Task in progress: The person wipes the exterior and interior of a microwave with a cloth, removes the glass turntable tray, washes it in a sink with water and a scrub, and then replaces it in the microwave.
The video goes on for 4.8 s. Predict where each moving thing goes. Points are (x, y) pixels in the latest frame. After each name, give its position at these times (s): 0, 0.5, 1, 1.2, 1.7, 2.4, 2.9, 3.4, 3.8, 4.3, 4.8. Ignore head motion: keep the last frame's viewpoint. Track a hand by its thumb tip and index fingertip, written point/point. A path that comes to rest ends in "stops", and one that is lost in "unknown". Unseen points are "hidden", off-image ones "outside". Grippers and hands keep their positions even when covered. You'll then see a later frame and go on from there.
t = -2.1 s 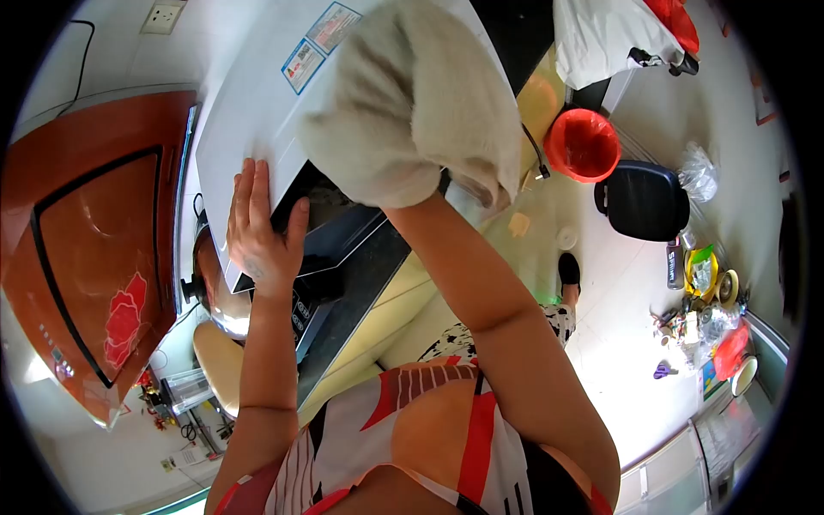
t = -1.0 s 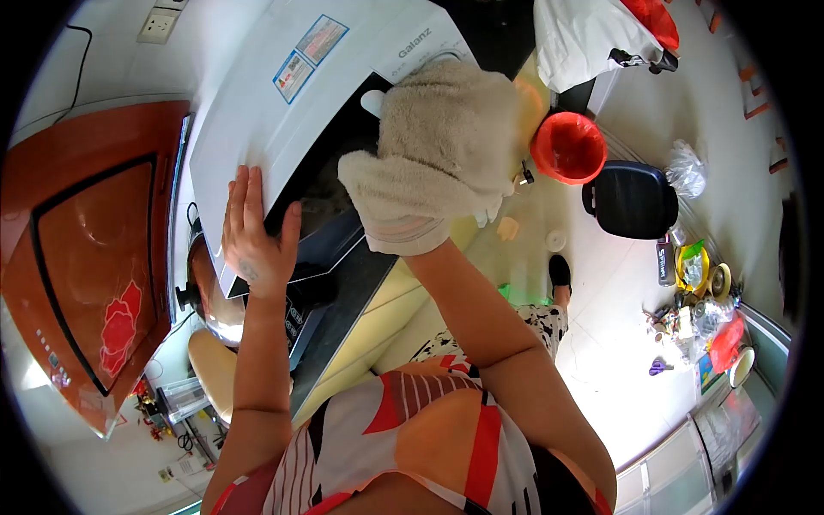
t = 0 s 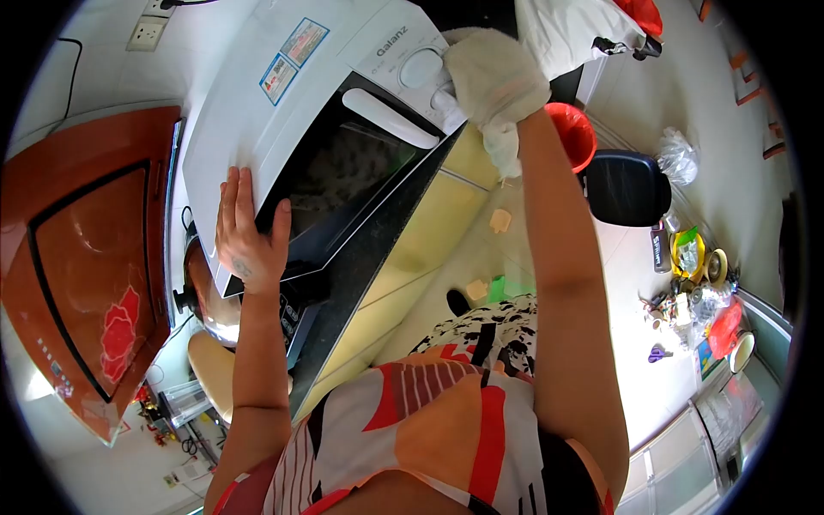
beige cleaning cloth: (496, 84) (508, 105) (477, 144) (470, 145) (398, 171) (362, 174) (314, 202) (342, 265) (331, 270) (356, 237) (398, 225)
left hand: (281, 199)/(246, 170) (279, 196)/(248, 169) (281, 197)/(247, 169) (280, 195)/(248, 168) (279, 196)/(247, 168) (274, 217)/(243, 175) (189, 279)/(182, 245) (207, 267)/(205, 245) stops
right hand: (459, 73)/(464, 66) (464, 91)/(457, 80) (430, 141)/(435, 138) (418, 149)/(420, 149) (362, 159)/(372, 149) (316, 197)/(318, 186) (273, 255)/(268, 247) (313, 265)/(306, 248) (303, 272)/(296, 264) (319, 212)/(315, 193) (366, 159)/(373, 139)

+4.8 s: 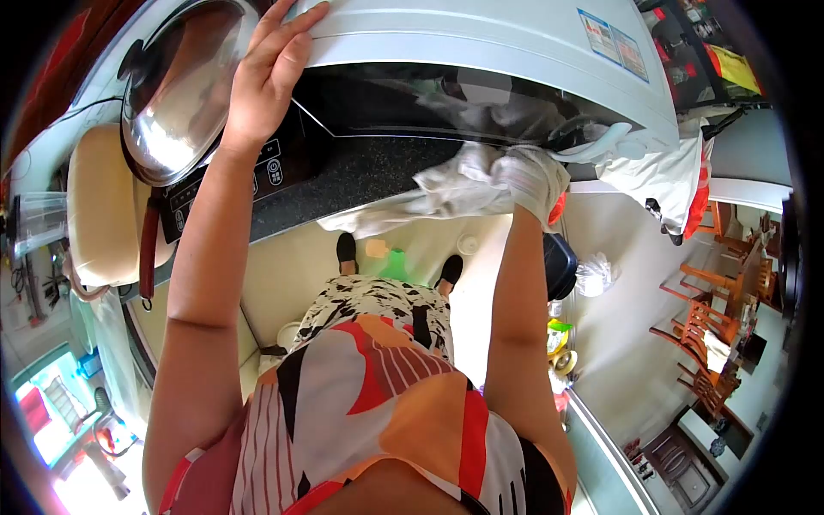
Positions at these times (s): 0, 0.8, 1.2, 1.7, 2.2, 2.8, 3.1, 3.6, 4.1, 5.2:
beige cleaning cloth: (483, 183) (496, 148) (513, 141) (527, 102) (605, 158) (463, 255) (503, 228) (522, 165) (521, 157) (435, 223)
left hand: (304, 37)/(320, 12) (306, 38)/(323, 12) (301, 43)/(324, 17) (303, 36)/(319, 12) (277, 44)/(265, 8) (429, 228)/(430, 190) (498, 295)/(547, 222) (304, 35)/(314, 14) (313, 34)/(321, 12) (550, 179)/(558, 133)
right hand: (520, 121)/(535, 115) (446, 103)/(462, 99) (451, 84)/(465, 84) (484, 63)/(497, 67) (584, 115)/(596, 124) (505, 314)/(504, 280) (479, 263)/(544, 209) (485, 148)/(505, 130) (480, 130)/(504, 122) (453, 224)/(459, 209)

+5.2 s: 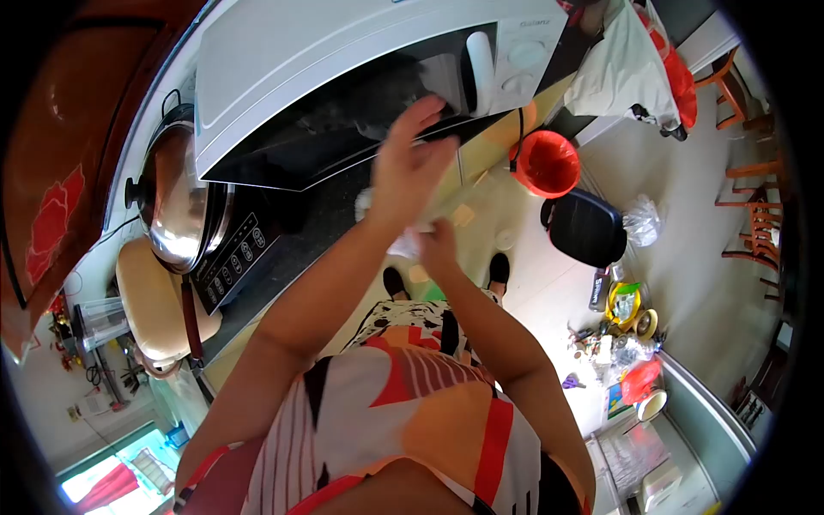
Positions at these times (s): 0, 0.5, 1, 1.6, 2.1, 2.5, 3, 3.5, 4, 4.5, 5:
beige cleaning cloth: (393, 232) (546, 170) (542, 126) (353, 253) (309, 230) (304, 217) (414, 122) (405, 102) (397, 121) (419, 120) (421, 122)
microwave door with dark window: (354, 118) (350, 114) (354, 219) (321, 283) (304, 304) (303, 307) (311, 311) (315, 306) (294, 315) stops
round glass turntable tray: hidden hidden (353, 83) (353, 83) (353, 83) (353, 83) (353, 83) (353, 83) (353, 83) (351, 76) (363, 66)
left hand: (441, 143)/(421, 97) (495, 81)/(490, 93) (466, 296)/(463, 269) (404, 371)/(394, 348) (384, 389)/(379, 369) (378, 395)/(377, 378) (377, 402)/(380, 389) (387, 387)/(394, 374) (357, 174)/(345, 170) (323, 90)/(321, 92) (336, 74)/(334, 69)
right hand: (410, 227)/(411, 210) (555, 178)/(553, 157) (571, 116)/(562, 99) (355, 282)/(343, 261) (305, 278)/(298, 240) (295, 263)/(296, 237) (394, 127)/(396, 119) (367, 73)/(383, 57) (371, 103)/(370, 90) (424, 97)/(418, 84) (429, 97)/(422, 84)

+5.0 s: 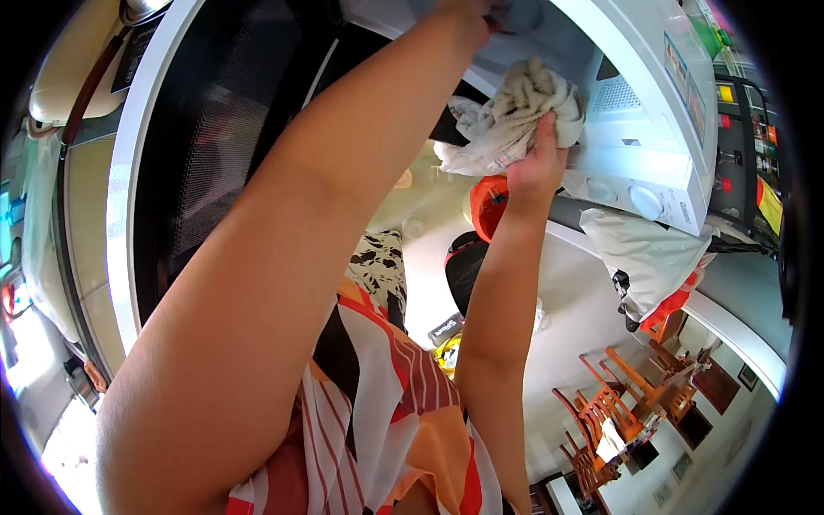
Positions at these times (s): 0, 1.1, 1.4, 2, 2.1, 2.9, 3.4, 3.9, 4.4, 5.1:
beige cleaning cloth: (515, 116) (412, 151) (436, 150) (552, 305) (587, 319) (522, 296) (620, 447) (410, 327) (627, 309) (614, 379)
round glass turntable tray: (515, 18) (474, 97) (471, 118) (492, 181) (503, 199) (553, 326) (547, 326) (548, 311) (506, 336) (507, 349)
left hand: outside (395, 146)/(410, 94) (389, 168)/(407, 123) (400, 207)/(428, 173) (399, 219)/(433, 190) (441, 276)/(445, 273) (421, 327)/(437, 315) (405, 338)/(417, 317) (403, 336)/(426, 315) (345, 317)/(384, 306)
right hand: (553, 116)/(553, 97) (421, 157)/(406, 123) (450, 169)/(431, 126) (587, 338)/(590, 290) (610, 352)/(607, 303) (562, 337)/(561, 276) (599, 439)/(641, 409) (512, 367)/(534, 363) (569, 345)/(602, 324) (674, 393)/(689, 360)

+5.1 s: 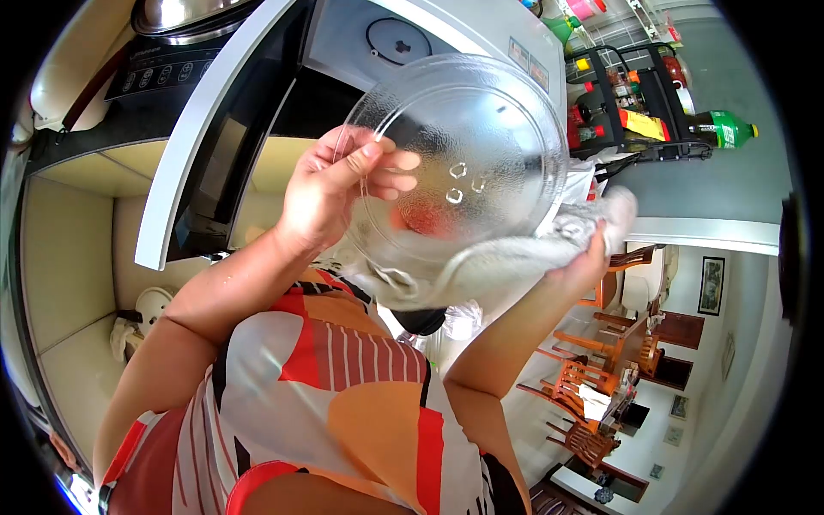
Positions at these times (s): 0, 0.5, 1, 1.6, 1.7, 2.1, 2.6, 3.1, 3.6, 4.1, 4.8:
beige cleaning cloth: (547, 247) (525, 246) (501, 247) (495, 246) (492, 246) (498, 246) (494, 261) (458, 240) (394, 99) (393, 99) (413, 212)
round glass turntable tray: (453, 174) (486, 186) (471, 193) (465, 192) (464, 192) (474, 197) (461, 234) (414, 239) (313, 256) (323, 247) (311, 249)
black turntable roller ring: (398, 42) (398, 42) (398, 42) (398, 42) (398, 42) (398, 42) (398, 42) (398, 42) (398, 42) (387, 42) (311, 257)
left hand: (375, 144)/(388, 147) (410, 155)/(381, 113) (439, 177)/(378, 103) (440, 177)/(376, 103) (442, 177)/(377, 104) (452, 179)/(394, 117) (447, 221)/(399, 180) (367, 248)/(381, 233) (268, 287)/(279, 272) (283, 267)/(296, 259) (291, 272)/(289, 259)
right hand: (595, 227)/(596, 211) (571, 260)/(577, 210) (542, 278)/(574, 210) (527, 277)/(557, 212) (524, 276)/(554, 212) (517, 272)/(541, 224) (499, 274)/(509, 247) (493, 228)/(475, 208) (385, 69)/(396, 61) (392, 89)/(399, 71) (426, 160)/(436, 138)

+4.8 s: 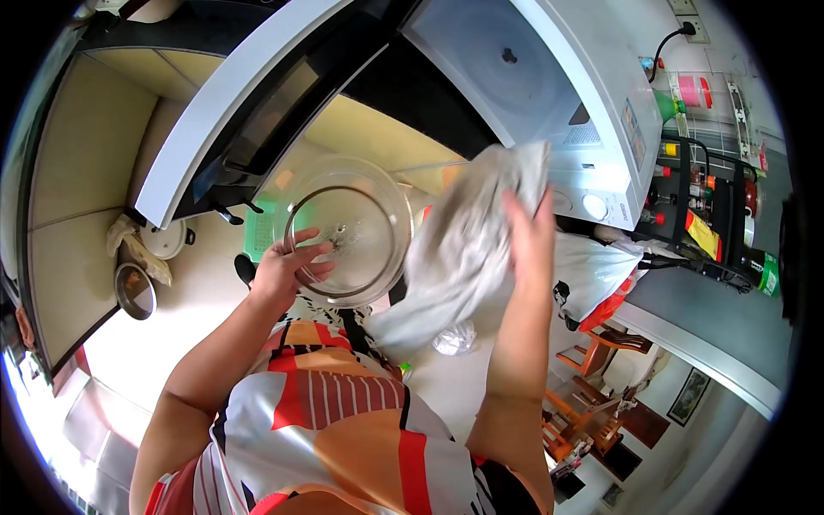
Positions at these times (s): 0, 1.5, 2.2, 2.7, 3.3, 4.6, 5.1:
beige cleaning cloth: (466, 238) (501, 150) (510, 141) (492, 155) (498, 175) (436, 126) (446, 94)
round glass turntable tray: (342, 232) (334, 230) (333, 240) (340, 245) (320, 247) (323, 258) (318, 262)
black turntable roller ring: (340, 241) (325, 236) (325, 240) (332, 249) (309, 254) (315, 265) (310, 271)
left hand: (313, 249)/(316, 232) (304, 259)/(309, 243) (305, 264)/(309, 246) (310, 266)/(315, 250) (289, 275)/(295, 254) (292, 284)/(296, 265) (288, 290)/(293, 271)
right hand: (503, 192)/(519, 171) (541, 72)/(543, 71) (536, 63)/(538, 60) (524, 94)/(531, 93) (536, 107)/(540, 112) (485, 122)/(498, 104) (470, 111)/(469, 95)

